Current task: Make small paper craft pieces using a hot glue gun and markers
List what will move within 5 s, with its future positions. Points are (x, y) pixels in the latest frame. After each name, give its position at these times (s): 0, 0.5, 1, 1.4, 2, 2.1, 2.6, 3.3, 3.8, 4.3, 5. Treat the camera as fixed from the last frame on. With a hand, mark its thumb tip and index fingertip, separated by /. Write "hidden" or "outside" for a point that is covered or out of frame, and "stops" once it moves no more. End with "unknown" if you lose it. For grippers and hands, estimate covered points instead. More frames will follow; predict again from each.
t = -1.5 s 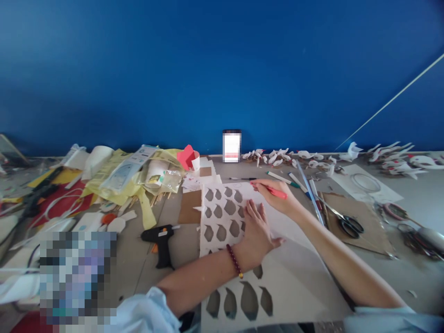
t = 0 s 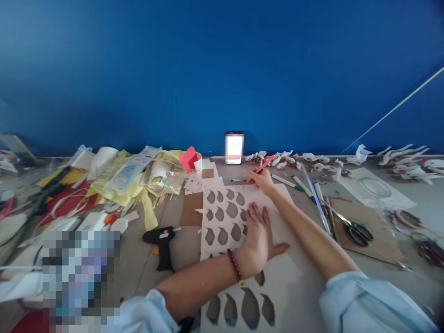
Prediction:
red craft knife: (261, 168) (261, 169) (260, 169) (260, 169) (260, 169) (261, 169) (263, 168) (268, 167) (264, 182) stops
right hand: (246, 171)/(254, 176) (247, 174)/(253, 179) (248, 175)/(253, 180) (248, 175)/(253, 180) (249, 173)/(255, 179) (249, 173)/(256, 178) (251, 172)/(257, 177) (253, 171)/(252, 171) (256, 185)/(255, 185) stops

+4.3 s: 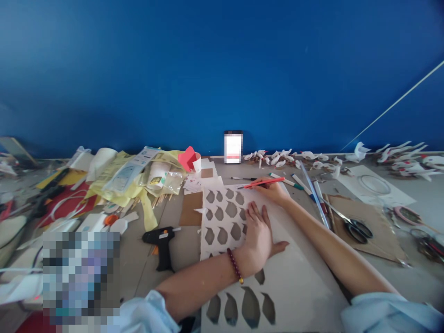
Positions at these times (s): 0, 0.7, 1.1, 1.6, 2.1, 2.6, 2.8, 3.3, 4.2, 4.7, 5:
red craft knife: (262, 182) (263, 182) (263, 182) (262, 182) (263, 182) (265, 181) (266, 181) (270, 177) (262, 192) stops
right hand: (254, 186)/(251, 185) (254, 186)/(251, 184) (254, 186)/(251, 185) (253, 186)/(249, 185) (254, 186)/(251, 185) (255, 186)/(253, 185) (256, 186)/(254, 185) (261, 179)/(260, 180) (254, 192)/(248, 189) stops

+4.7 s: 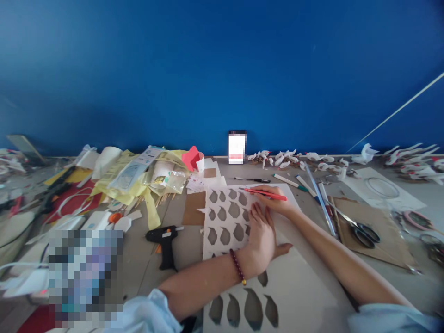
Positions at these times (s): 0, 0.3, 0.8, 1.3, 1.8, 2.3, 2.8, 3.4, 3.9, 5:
red craft knife: (265, 193) (264, 194) (264, 194) (263, 192) (265, 192) (278, 182) (270, 176) (269, 173) (274, 177) (269, 180)
right hand: (256, 194)/(250, 190) (256, 194)/(250, 191) (256, 195)/(248, 191) (256, 195)/(248, 191) (259, 194)/(250, 192) (269, 179)/(263, 178) (255, 177)/(252, 174) (254, 176)/(253, 178) (259, 178)/(259, 181) (256, 182)/(254, 182)

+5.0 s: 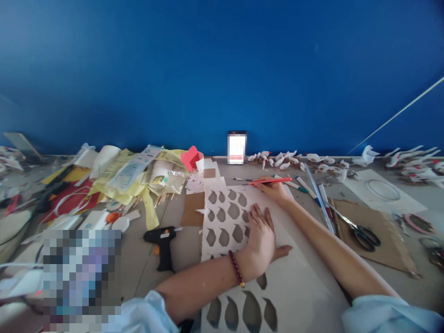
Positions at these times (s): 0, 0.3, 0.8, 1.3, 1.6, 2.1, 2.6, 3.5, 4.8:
red craft knife: (269, 181) (268, 182) (268, 182) (267, 182) (269, 182) (271, 179) (274, 174) (270, 175) (264, 169)
right hand: (256, 183)/(254, 183) (256, 183)/(253, 183) (256, 184)/(253, 184) (255, 184)/(253, 185) (257, 184)/(254, 185) (258, 183)/(256, 184) (259, 177)/(255, 175) (256, 177)/(254, 179) (248, 171)/(254, 181)

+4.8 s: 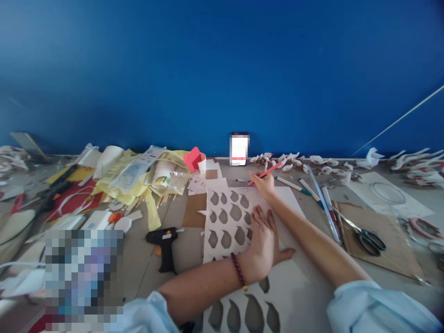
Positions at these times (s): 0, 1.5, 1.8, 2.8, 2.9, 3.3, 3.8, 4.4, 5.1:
red craft knife: (267, 171) (265, 173) (264, 173) (265, 172) (265, 172) (271, 170) (273, 168) (277, 167) (286, 174)
left hand: (294, 253)/(269, 211) (293, 251)/(268, 211) (292, 253)/(268, 210) (291, 252)/(269, 211) (291, 252)/(269, 211) (293, 253)/(269, 211) (294, 253)/(269, 211) (294, 251)/(269, 212) (262, 198)/(260, 204)
right hand: (251, 173)/(256, 183) (251, 175)/(255, 183) (251, 176)/(255, 183) (254, 177)/(256, 183) (253, 177)/(256, 183) (259, 174)/(260, 179) (256, 166)/(259, 176) (257, 169)/(258, 171) (270, 170)/(267, 176)

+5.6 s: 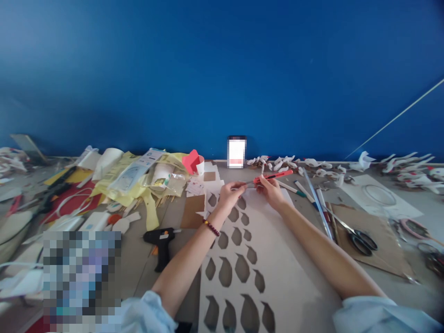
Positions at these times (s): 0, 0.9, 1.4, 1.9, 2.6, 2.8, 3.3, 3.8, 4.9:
red craft knife: (275, 176) (276, 181) (267, 185) (263, 189) stops
left hand: (248, 186)/(246, 185) (235, 177)/(236, 186) (284, 234)/(272, 209) stops
right hand: (261, 176)/(258, 181) (258, 178)/(256, 177) (251, 185)/(250, 185) (249, 190)/(248, 188) (248, 191)/(245, 189) (248, 191)/(245, 190) (246, 189)/(246, 191) (247, 190)/(244, 190) (247, 187)/(243, 185)

